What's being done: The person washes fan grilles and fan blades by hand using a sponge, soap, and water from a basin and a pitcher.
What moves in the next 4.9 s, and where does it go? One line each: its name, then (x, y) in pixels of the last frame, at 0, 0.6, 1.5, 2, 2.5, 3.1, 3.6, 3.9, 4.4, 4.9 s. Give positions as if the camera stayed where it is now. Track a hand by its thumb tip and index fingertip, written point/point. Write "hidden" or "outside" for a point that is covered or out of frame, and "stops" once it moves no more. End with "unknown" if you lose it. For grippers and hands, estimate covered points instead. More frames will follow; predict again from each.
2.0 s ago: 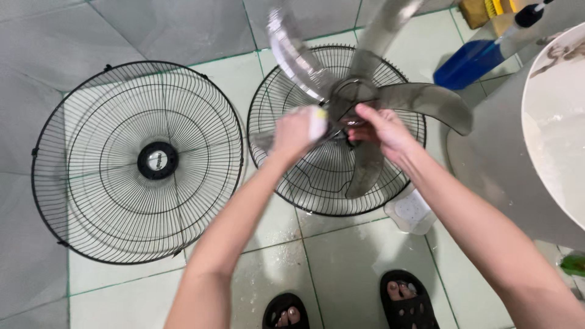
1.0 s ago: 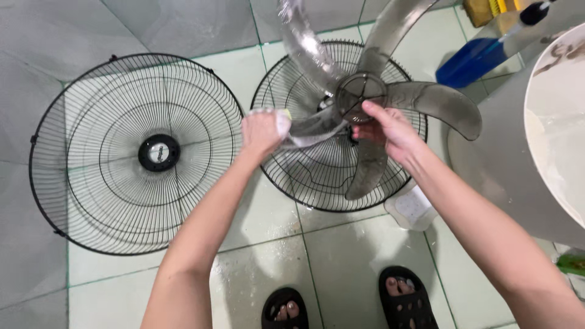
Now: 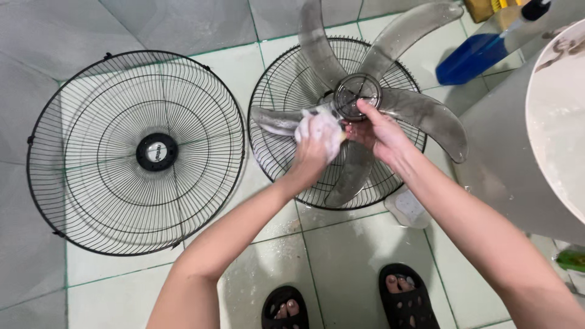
translucent gray five-blade fan propeller: (357, 97) (352, 100) (336, 112) (344, 131) (351, 129) (348, 85) (374, 85) (365, 92) (346, 111) (366, 97)
soapy yellow sponge: (324, 131) (306, 126) (299, 97) (304, 126) (311, 129) (310, 110) (284, 124) (269, 104) (310, 130) (269, 135)
left hand: (329, 139)/(328, 119) (306, 119)/(308, 113) (305, 95)/(305, 88) (304, 124)/(297, 120) (314, 127)/(306, 128) (306, 108)/(300, 108) (287, 121)/(279, 120) (277, 101)/(277, 94) (322, 139)/(316, 133) (276, 137)/(276, 127)
right hand: (359, 103)/(348, 114) (357, 105)/(348, 115) (342, 121)/(344, 130) (350, 139)/(353, 139) (356, 133)/(359, 134) (357, 94)/(362, 107) (381, 89)/(371, 104) (371, 102)/(361, 111) (352, 119)/(343, 130) (372, 105)/(360, 118)

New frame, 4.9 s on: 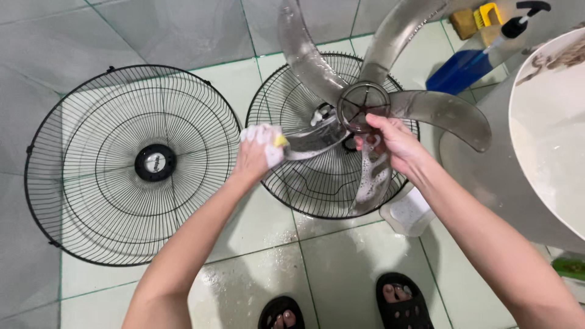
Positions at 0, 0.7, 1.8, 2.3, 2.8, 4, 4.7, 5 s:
translucent gray five-blade fan propeller: (364, 107) (363, 115) (371, 114) (350, 135) (318, 114) (352, 107) (386, 99) (350, 113)
soapy yellow sponge: (271, 143) (312, 137) (290, 127) (307, 133) (286, 126) (300, 127) (244, 127) (319, 132)
left hand: (277, 146)/(277, 136) (314, 137)/(311, 124) (305, 136)/(294, 120) (314, 136)/(312, 135) (292, 120)/(287, 130) (309, 131)/(305, 120) (248, 134)/(254, 127) (330, 132)/(322, 121)
right hand: (369, 115)/(359, 127) (368, 122)/(358, 131) (377, 120)/(375, 133) (361, 139)/(364, 148) (354, 120)/(365, 105) (354, 121)/(347, 127) (386, 111)/(372, 125) (355, 125)/(346, 137)

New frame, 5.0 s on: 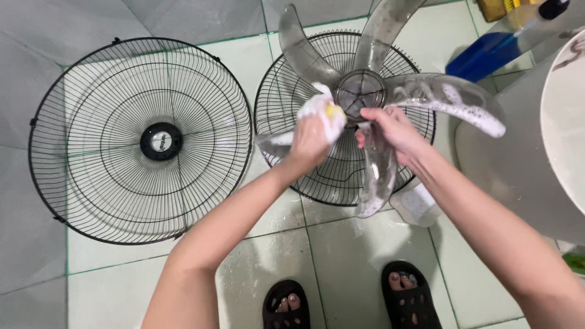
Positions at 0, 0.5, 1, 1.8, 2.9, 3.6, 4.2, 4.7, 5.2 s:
translucent gray five-blade fan propeller: (361, 95) (361, 101) (390, 98) (372, 112) (351, 102) (386, 86) (367, 101) (382, 97) (354, 136)
soapy yellow sponge: (326, 115) (310, 138) (314, 144) (288, 116) (320, 129) (287, 118) (325, 121) (262, 127) (292, 127)
left hand: (338, 115)/(330, 103) (332, 132)/(339, 133) (316, 153)/(310, 142) (298, 127)/(292, 106) (337, 132)/(320, 126) (298, 124)/(297, 114) (330, 131)/(327, 105) (273, 132)/(265, 114) (301, 137)/(289, 126)
right hand: (365, 109)/(355, 121) (369, 117)/(363, 126) (395, 111)/(387, 125) (380, 123)/(376, 134) (361, 105)/(351, 120) (388, 95)/(380, 107) (372, 109)/(363, 123) (385, 108)/(380, 117) (364, 150)/(368, 149)

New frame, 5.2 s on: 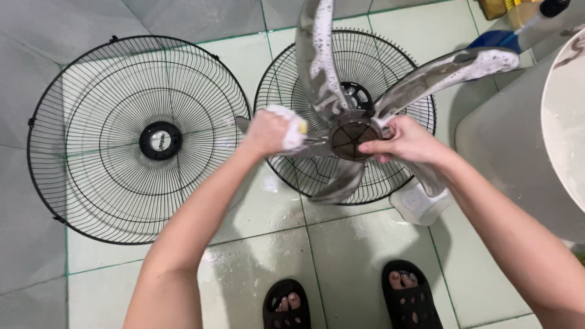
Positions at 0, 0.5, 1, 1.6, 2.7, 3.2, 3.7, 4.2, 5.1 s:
translucent gray five-blade fan propeller: (355, 136) (350, 122) (357, 126) (345, 135) (342, 137) (355, 141) (329, 120) (361, 103) (354, 129)
soapy yellow sponge: (292, 128) (311, 125) (271, 101) (250, 105) (295, 128) (243, 99) (282, 93) (299, 106) (267, 92)
left hand: (302, 137)/(290, 127) (308, 124)/(310, 113) (274, 119)/(269, 120) (264, 105)/(256, 111) (304, 136)/(301, 132) (250, 96)/(252, 95) (300, 87)/(303, 84) (311, 110)/(312, 113) (282, 97)/(278, 98)
right hand: (364, 151)/(369, 150) (357, 134)/(358, 136) (363, 137)/(365, 146) (353, 147)/(361, 152) (348, 148)/(361, 157) (362, 154)/(375, 159) (347, 134)/(371, 113) (364, 113)/(361, 116) (359, 145)/(355, 139)

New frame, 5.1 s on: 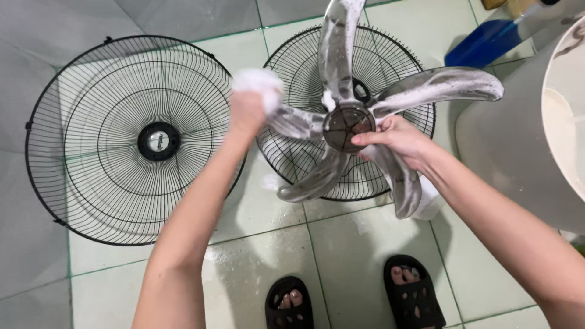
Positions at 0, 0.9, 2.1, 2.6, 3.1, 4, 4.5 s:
translucent gray five-blade fan propeller: (349, 127) (336, 134) (348, 135) (330, 70) (377, 74) (352, 106) (349, 102)
soapy yellow sponge: (261, 90) (309, 93) (287, 106) (261, 61) (300, 56) (339, 97) (329, 96)
left hand: (276, 95)/(272, 96) (314, 84)/(305, 80) (299, 88)/(303, 107) (270, 40)/(292, 58) (297, 47)/(317, 35) (356, 115)/(352, 86) (344, 102)/(331, 102)
right hand: (354, 143)/(350, 137) (340, 153)/(339, 146) (360, 147)/(352, 140) (314, 126)/(343, 55) (366, 88)/(378, 45) (359, 96)/(335, 107) (370, 92)/(343, 92)

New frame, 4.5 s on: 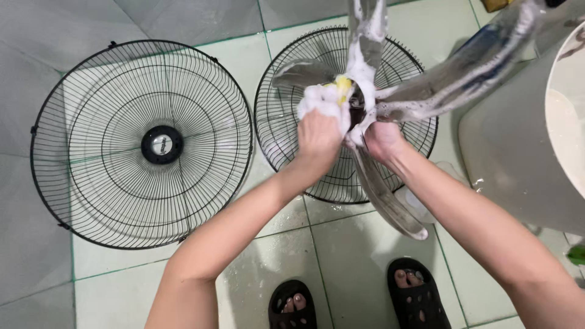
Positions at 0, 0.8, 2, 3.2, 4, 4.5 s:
translucent gray five-blade fan propeller: (353, 102) (353, 103) (353, 107) (283, 86) (357, 86) (341, 73)
soapy yellow sponge: (333, 97) (324, 103) (336, 117) (141, 104) (314, 112) (307, 112)
left hand: (348, 102)/(335, 102) (334, 108)/(336, 102) (353, 135)/(357, 125) (120, 100)/(140, 101) (312, 117)/(308, 103) (306, 121)/(299, 100)
right hand: (374, 92)/(346, 93) (369, 89)/(340, 109) (372, 99)/(353, 97) (273, 111)/(278, 64) (352, 114)/(343, 77) (367, 89)/(365, 78)

